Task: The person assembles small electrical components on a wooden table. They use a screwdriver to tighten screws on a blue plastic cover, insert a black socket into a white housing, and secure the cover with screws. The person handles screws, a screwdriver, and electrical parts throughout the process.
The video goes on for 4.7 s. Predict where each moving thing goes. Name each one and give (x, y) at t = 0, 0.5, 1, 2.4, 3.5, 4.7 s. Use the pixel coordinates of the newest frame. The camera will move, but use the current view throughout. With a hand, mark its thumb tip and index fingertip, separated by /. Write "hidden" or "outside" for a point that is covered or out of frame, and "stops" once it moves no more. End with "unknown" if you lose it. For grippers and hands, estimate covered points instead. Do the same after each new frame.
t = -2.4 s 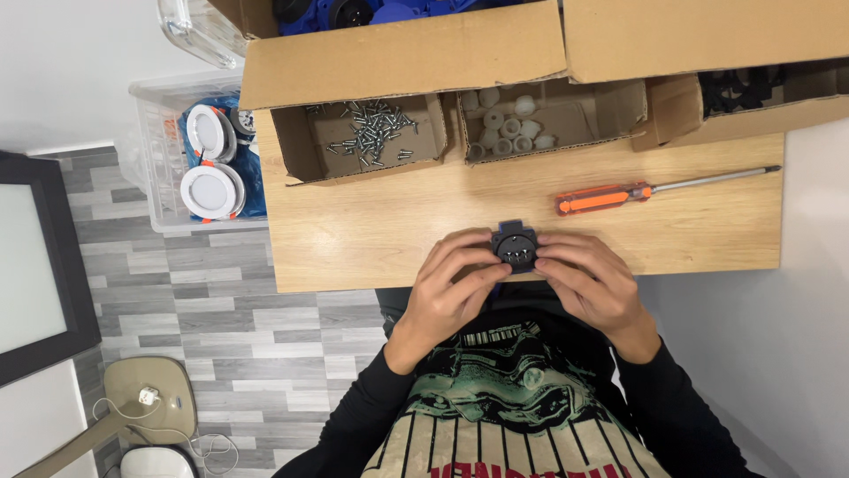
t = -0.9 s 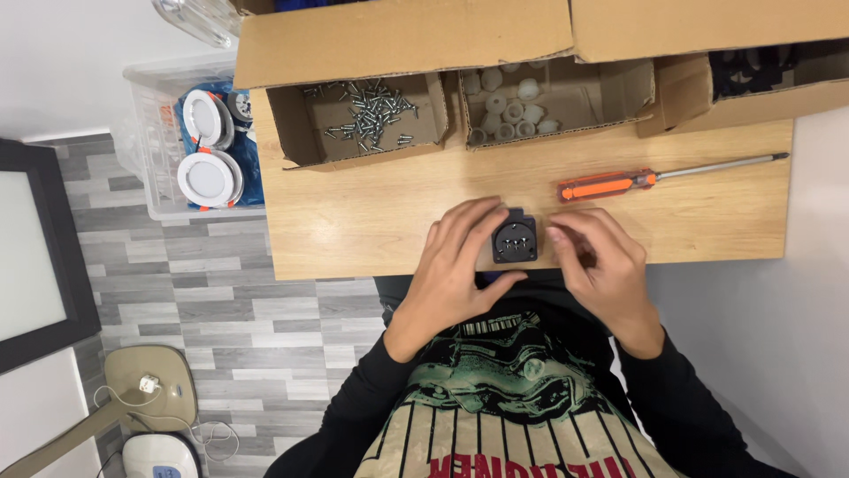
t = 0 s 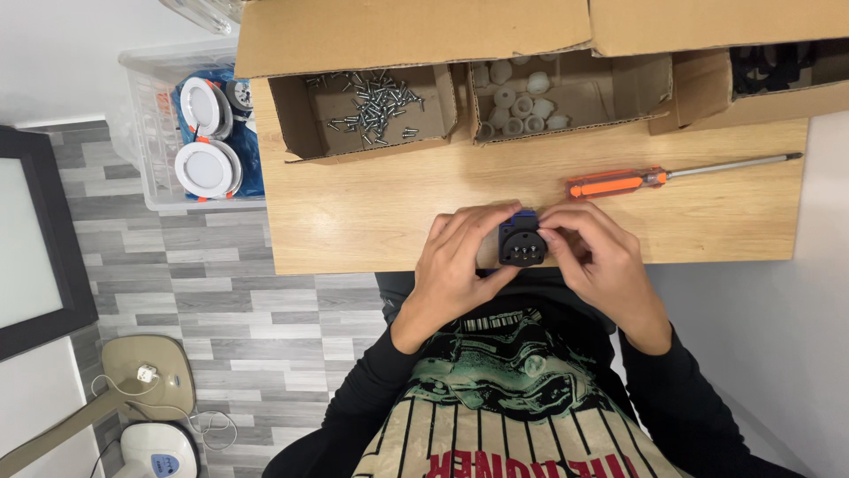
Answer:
blue socket cover with black insert: (521, 242) (519, 244) (506, 240) (451, 252) (514, 240) (512, 244)
white plastic housing: hidden hidden hidden (529, 239) (505, 243) (506, 247)
left hand: (520, 256)/(515, 204) (518, 257)/(515, 204) (516, 260)/(501, 204) (480, 293)/(429, 225) (539, 285)/(525, 226) (527, 262)/(519, 231)
right hand: (543, 227)/(539, 227) (544, 227)/(539, 227) (579, 216)/(574, 199) (528, 263)/(536, 248) (505, 258)/(541, 217) (520, 137)/(515, 93)

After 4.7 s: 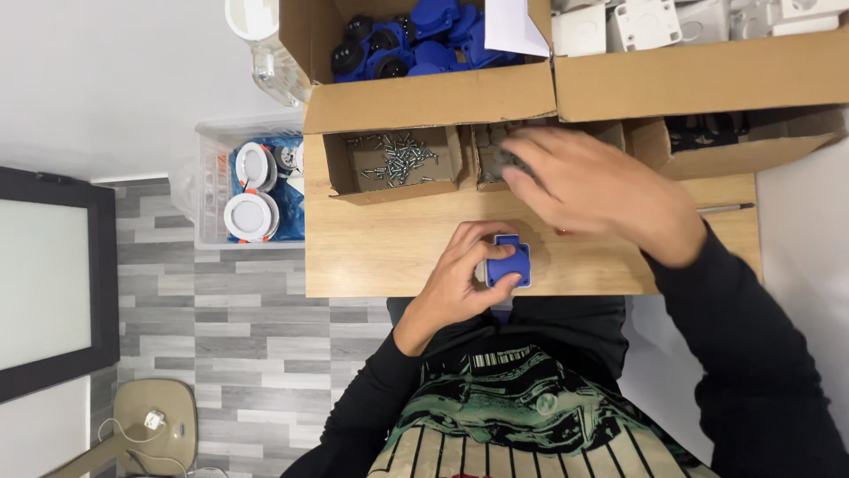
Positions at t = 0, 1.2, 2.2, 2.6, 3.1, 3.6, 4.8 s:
blue socket cover with black insert: (507, 263) (491, 253) (491, 255) (493, 262) (497, 268) (511, 281) (524, 273)
white plastic housing: (501, 266) (483, 258) (491, 251) (494, 253) (501, 251) (515, 254) (519, 264)
left hand: (519, 278)/(513, 253) (500, 280)/(492, 254) (506, 278)/(496, 245) (505, 281)/(500, 256) (507, 282)/(507, 264) (517, 285)/(521, 286) (522, 288)/(527, 272)
right hand: (508, 173)/(506, 145) (529, 198)/(521, 157) (544, 268)/(544, 259) (535, 265)/(533, 255) (535, 269)/(533, 262) (540, 272)/(540, 262) (585, 244)/(594, 207)

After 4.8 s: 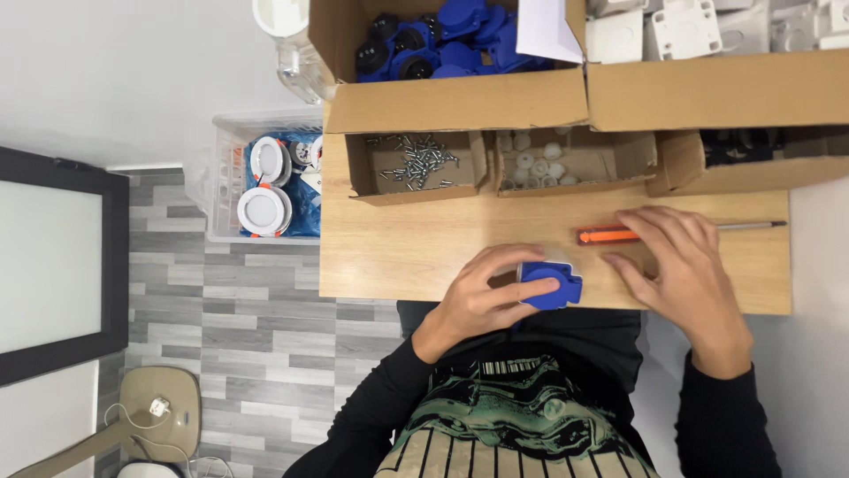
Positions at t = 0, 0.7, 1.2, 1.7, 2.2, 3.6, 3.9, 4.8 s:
blue socket cover with black insert: (549, 284) (544, 269) (544, 267) (542, 263) (544, 264) stops
orange-handled screwdriver: (653, 232) (768, 246) (516, 154) (482, 147) (583, 164) (676, 253) (662, 257) (659, 275)
small silver screw: hidden hidden hidden hidden (432, 155) (488, 233) (492, 236) (559, 281)
left hand: (545, 299)/(552, 283) (550, 295)/(547, 262) (550, 290)/(548, 259) (550, 286)/(553, 254) (547, 300)/(538, 248) (493, 232)/(491, 220) (491, 234)/(496, 223) (548, 289)/(565, 264)
right hand: (610, 256)/(622, 219) (818, 268)/(791, 251) (531, 176)/(546, 157) (479, 162)/(508, 149) (622, 176)/(692, 164) (751, 280)/(736, 248) (733, 291)/(770, 236) (696, 294)/(694, 235)

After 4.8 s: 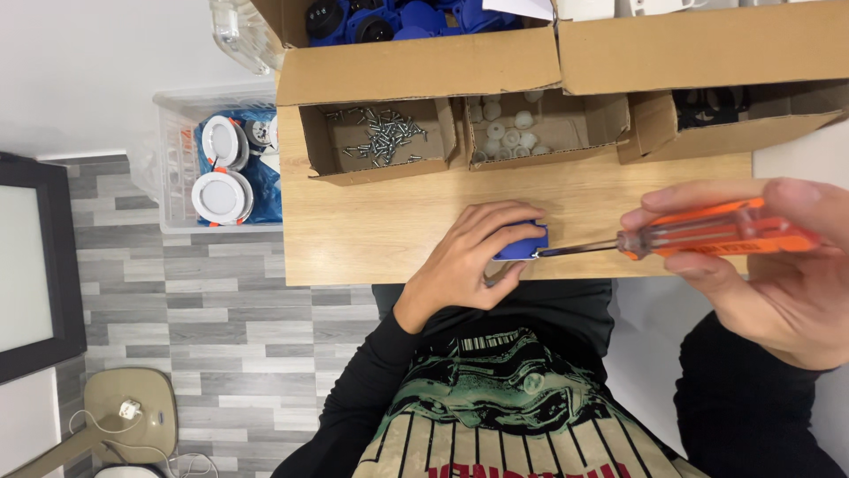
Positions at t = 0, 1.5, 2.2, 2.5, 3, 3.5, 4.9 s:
orange-handled screwdriver: (637, 242) (610, 241) (616, 251) (609, 251) (616, 244) (606, 255) (606, 269)
small silver screw: (536, 254) (546, 250) (546, 248) (549, 249) (553, 249) (552, 251) hidden
left hand: (524, 263)/(541, 236) (530, 274)/(540, 231) (530, 275)/(540, 231) (532, 276)/(540, 230) stops
right hand: (675, 259)/(673, 198) (624, 274)/(664, 181) (673, 275)/(653, 238) (621, 291)/(636, 208) (638, 281)/(648, 217) (596, 293)/(636, 241) (562, 327)/(607, 259)

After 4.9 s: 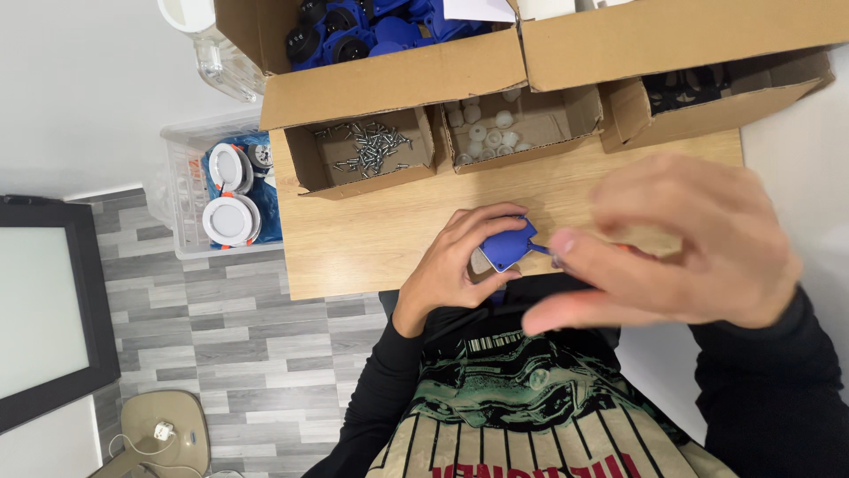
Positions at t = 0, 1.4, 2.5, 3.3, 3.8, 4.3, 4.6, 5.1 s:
orange-handled screwdriver: (568, 259) (563, 255) (462, 140) (434, 129) (493, 156) (557, 173) (560, 162) (576, 167)
small silver screw: hidden hidden hidden hidden (371, 158) (393, 173) (403, 153) (410, 170)
left hand: (523, 272)/(524, 225) (525, 275)/(523, 222) (530, 286)/(510, 217) (528, 280)/(511, 215) (477, 260)/(471, 211) (419, 170)/(381, 149) (402, 145)/(399, 132) (405, 162)/(402, 157)
right hand: (534, 320)/(562, 250) (605, 279)/(575, 254) (507, 157)/(505, 116) (464, 145)/(474, 124) (557, 171)/(605, 139) (635, 194)/(712, 168) (633, 175)/(705, 152) (658, 176)/(731, 148)

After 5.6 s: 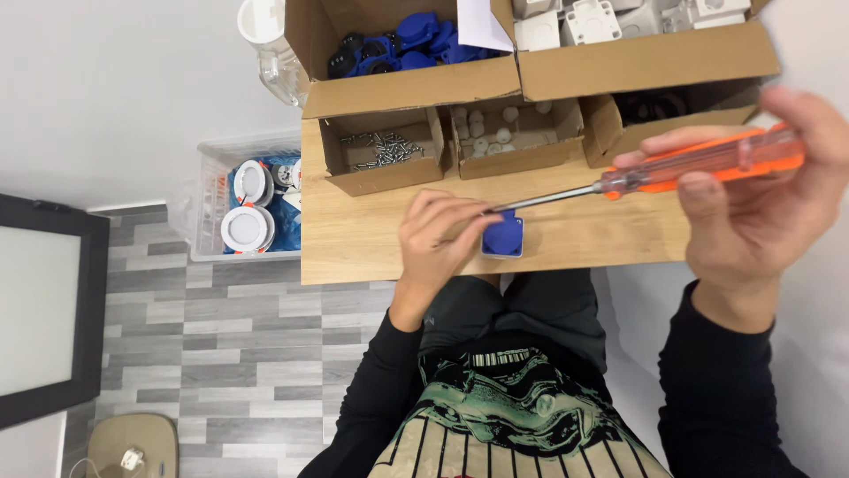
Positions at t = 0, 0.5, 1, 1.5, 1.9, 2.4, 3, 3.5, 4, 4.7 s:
orange-handled screwdriver: (614, 185) (594, 221) (578, 234) (560, 218) (572, 216) (562, 224) (563, 227) (566, 222) (559, 232) (560, 225)
small silver screw: (484, 212) (510, 256) (514, 271) (516, 255) (513, 252) (514, 253) (517, 258) (521, 253) (516, 251) hidden
left hand: (498, 221)/(488, 209) (500, 263)/(525, 233) (502, 262)/(524, 229) (514, 269)/(519, 226) (518, 273)/(518, 228) stops
right hand: (695, 165)/(762, 104) (649, 200)/(687, 139) (610, 210)/(636, 158) (574, 219)/(598, 146) (536, 201)/(608, 135) (585, 233)/(597, 157) (571, 226)/(577, 166) (554, 223)/(591, 155) (597, 239)/(572, 182) (517, 247)/(576, 177)

